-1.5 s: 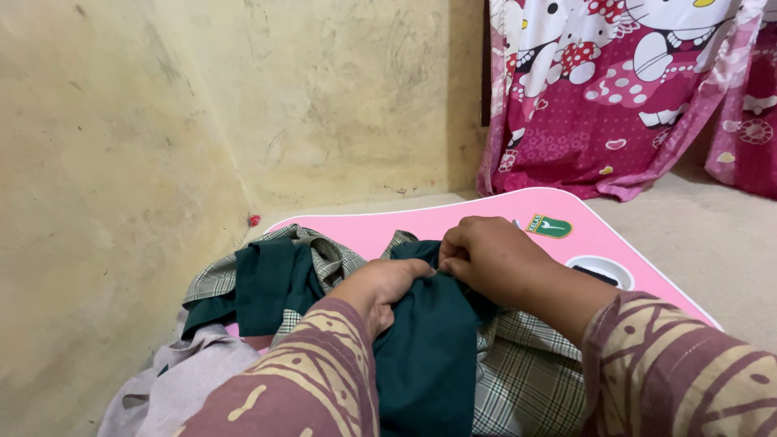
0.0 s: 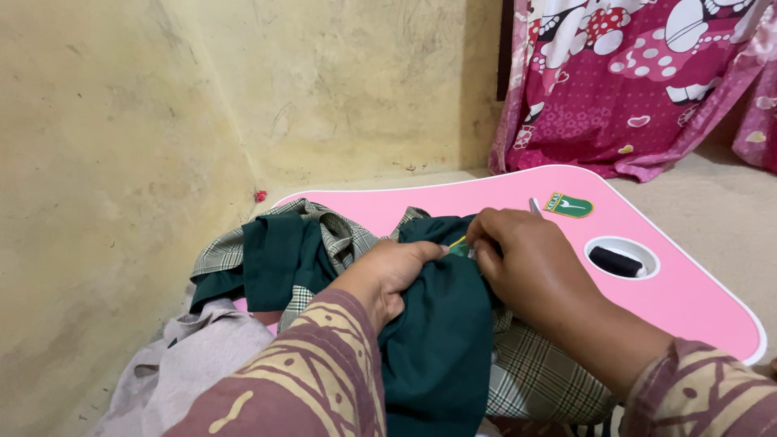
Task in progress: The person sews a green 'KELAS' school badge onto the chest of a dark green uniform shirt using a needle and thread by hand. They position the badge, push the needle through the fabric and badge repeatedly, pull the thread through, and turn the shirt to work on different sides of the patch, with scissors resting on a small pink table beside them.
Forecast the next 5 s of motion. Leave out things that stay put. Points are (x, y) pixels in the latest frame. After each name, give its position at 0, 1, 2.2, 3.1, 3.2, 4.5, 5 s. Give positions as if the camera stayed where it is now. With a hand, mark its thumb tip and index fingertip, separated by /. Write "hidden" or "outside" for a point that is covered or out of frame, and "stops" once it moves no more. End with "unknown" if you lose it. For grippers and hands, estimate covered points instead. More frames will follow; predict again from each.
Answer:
dark green uniform shirt with plaid panels: (425, 316) (424, 317) (434, 322) (438, 318) (441, 318) (447, 331) (433, 313)
green KELAS badge with yellow border: (459, 248) (458, 248) hidden hidden hidden (528, 270) (489, 229)
left hand: (443, 249)/(434, 263) (446, 247)/(432, 260) (444, 258)/(441, 249) (447, 233)/(426, 199) (449, 234)/(430, 193) (488, 258)/(492, 218) (447, 219)/(470, 223)
right hand: (476, 244)/(476, 237) (477, 249)/(475, 241) (457, 249)/(453, 249) (468, 209)/(482, 187) (480, 187)/(490, 170) (512, 184)/(500, 192) (552, 177)/(551, 184)

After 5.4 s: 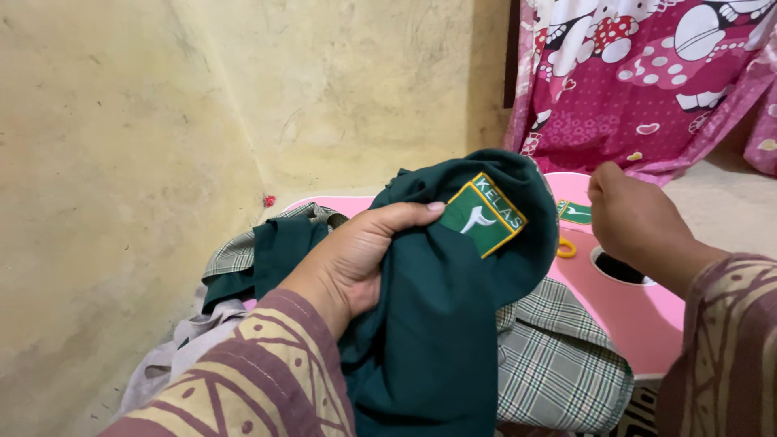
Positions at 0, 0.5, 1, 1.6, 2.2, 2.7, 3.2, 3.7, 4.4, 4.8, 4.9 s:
dark green uniform shirt with plaid panels: (431, 303) (417, 303) (430, 310) (435, 311) (438, 310) (438, 314) (439, 314) (439, 317) (440, 324) stops
green KELAS badge with yellow border: (481, 216) (455, 218) (489, 228) (499, 240) (499, 240) (496, 246) (497, 246) (498, 251) (502, 265) (495, 265) (494, 264)
left hand: (435, 208)/(461, 211) (410, 208)/(440, 205) (447, 221)/(461, 227) (455, 224)/(467, 228) (452, 237)/(459, 242) (453, 240)/(457, 248) (453, 240)/(454, 246) (452, 245)/(460, 248) (452, 255)/(461, 255) stops
right hand: (600, 194)/(604, 193) (646, 234)/(652, 218) (515, 156)/(508, 177) (474, 222)/(482, 227) (480, 215)/(480, 223) (477, 223)/(477, 230) (479, 223)/(478, 232) (482, 173)/(476, 212) (486, 239)/(469, 243) (490, 241)/(468, 245) (493, 243)/(470, 247)

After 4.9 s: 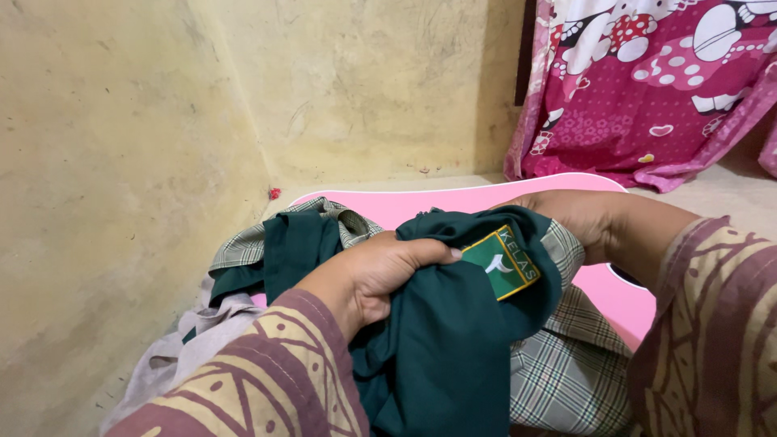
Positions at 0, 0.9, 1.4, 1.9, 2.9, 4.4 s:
right hand: (499, 242)/(475, 245) (500, 244)/(479, 244) (500, 247)/(480, 248) (496, 248)/(476, 251) (490, 249)/(471, 254) (494, 257)/(476, 263)

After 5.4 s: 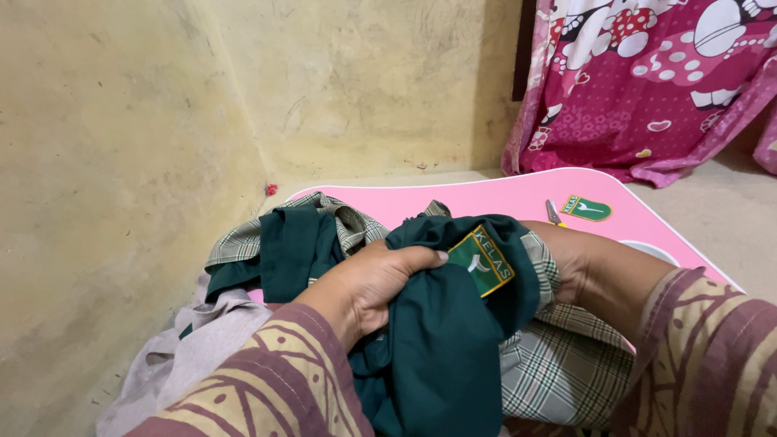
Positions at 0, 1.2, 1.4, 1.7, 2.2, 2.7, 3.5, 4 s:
dark green uniform shirt with plaid panels: (431, 322) (427, 315) (426, 306) (424, 304) (427, 309) stops
green KELAS badge with yellow border: (480, 261) (478, 243) (474, 226) (469, 223) (473, 237) hidden hidden hidden
left hand: (442, 257)/(454, 254) (442, 240)/(453, 251) (437, 229)/(450, 244) (433, 223)/(445, 237) (434, 222)/(445, 233) (445, 220)/(449, 231) (448, 220)/(457, 234) (451, 229)/(450, 234)
right hand: (473, 250)/(457, 256) (469, 223)/(455, 236) (499, 176)/(486, 189) (494, 179)/(481, 188) (454, 223)/(448, 218) (454, 214)/(456, 211) (459, 216)/(458, 211) (464, 211)/(465, 214)

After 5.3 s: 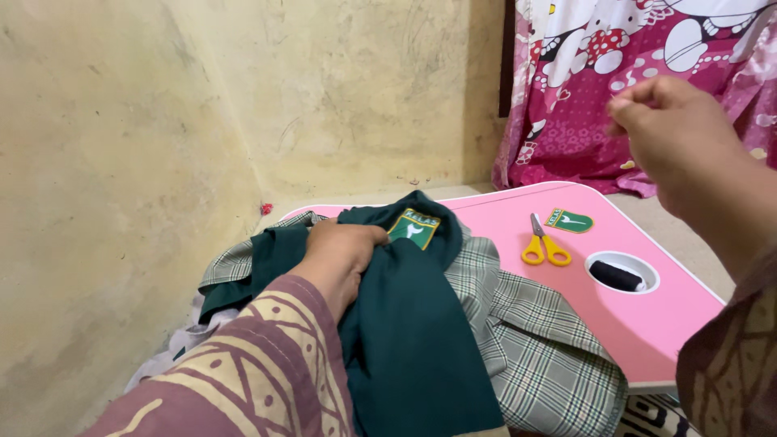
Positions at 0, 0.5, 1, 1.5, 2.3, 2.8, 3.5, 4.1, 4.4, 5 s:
dark green uniform shirt with plaid panels: (410, 316) (420, 308) (425, 316) (428, 318) (439, 311) (443, 305) (446, 338) (438, 332) (443, 333) (437, 337)
green KELAS badge with yellow border: (414, 229) (444, 219) (444, 228) (445, 237) (486, 224) (494, 205) (508, 262) (489, 263) stops
sewing needle with black thread: (611, 112) (475, 190) (429, 226) (442, 229) hidden hidden hidden hidden hidden hidden
left hand: (384, 234)/(354, 224) (412, 222)/(403, 210) (424, 227)/(418, 217) (425, 237)/(418, 222) (398, 165)/(448, 198) (422, 191)/(444, 209) (461, 274)/(469, 276) (437, 260)/(447, 274) (457, 255)/(461, 265) (457, 265)/(459, 268)
right hand: (620, 103)/(620, 108) (504, 194)/(487, 191) (440, 233)/(443, 219) (444, 228)/(446, 247) (467, 203)/(471, 211) (470, 184)/(469, 187) (491, 241)/(480, 248) (474, 241)/(468, 249) (473, 242)/(468, 248) (473, 240)/(466, 242)

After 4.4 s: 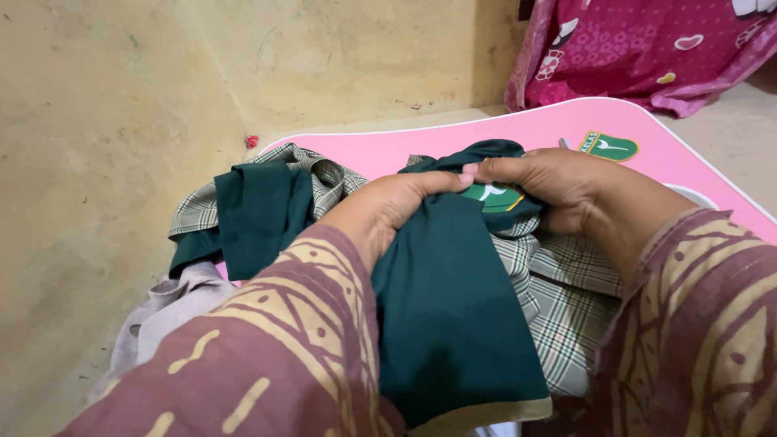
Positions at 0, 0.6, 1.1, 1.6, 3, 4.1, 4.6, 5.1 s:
dark green uniform shirt with plaid panels: (439, 267) (433, 271) (432, 262) (438, 244) (448, 204) (447, 213) stops
green KELAS badge with yellow border: (492, 195) (488, 191) (492, 155) (472, 124) (388, 41) (438, 79) (436, 86) (414, 45)
sewing needle with black thread: hidden hidden hidden hidden hidden hidden (481, 89) (494, 39)
left hand: (453, 183)/(458, 195) (453, 193)/(455, 199) (436, 149)/(457, 166) (436, 116)/(451, 135) (375, 57)/(387, 65) (416, 65)/(454, 84) (422, 64)/(448, 72) (366, 29)/(432, 40)
right hand: (470, 169)/(465, 176) (471, 166)/(463, 170) (470, 125)/(459, 134) (506, 38)/(492, 56) (513, 135)/(528, 115) (469, 111)/(481, 70) (485, 109)/(488, 91) (508, 21)/(499, 48)

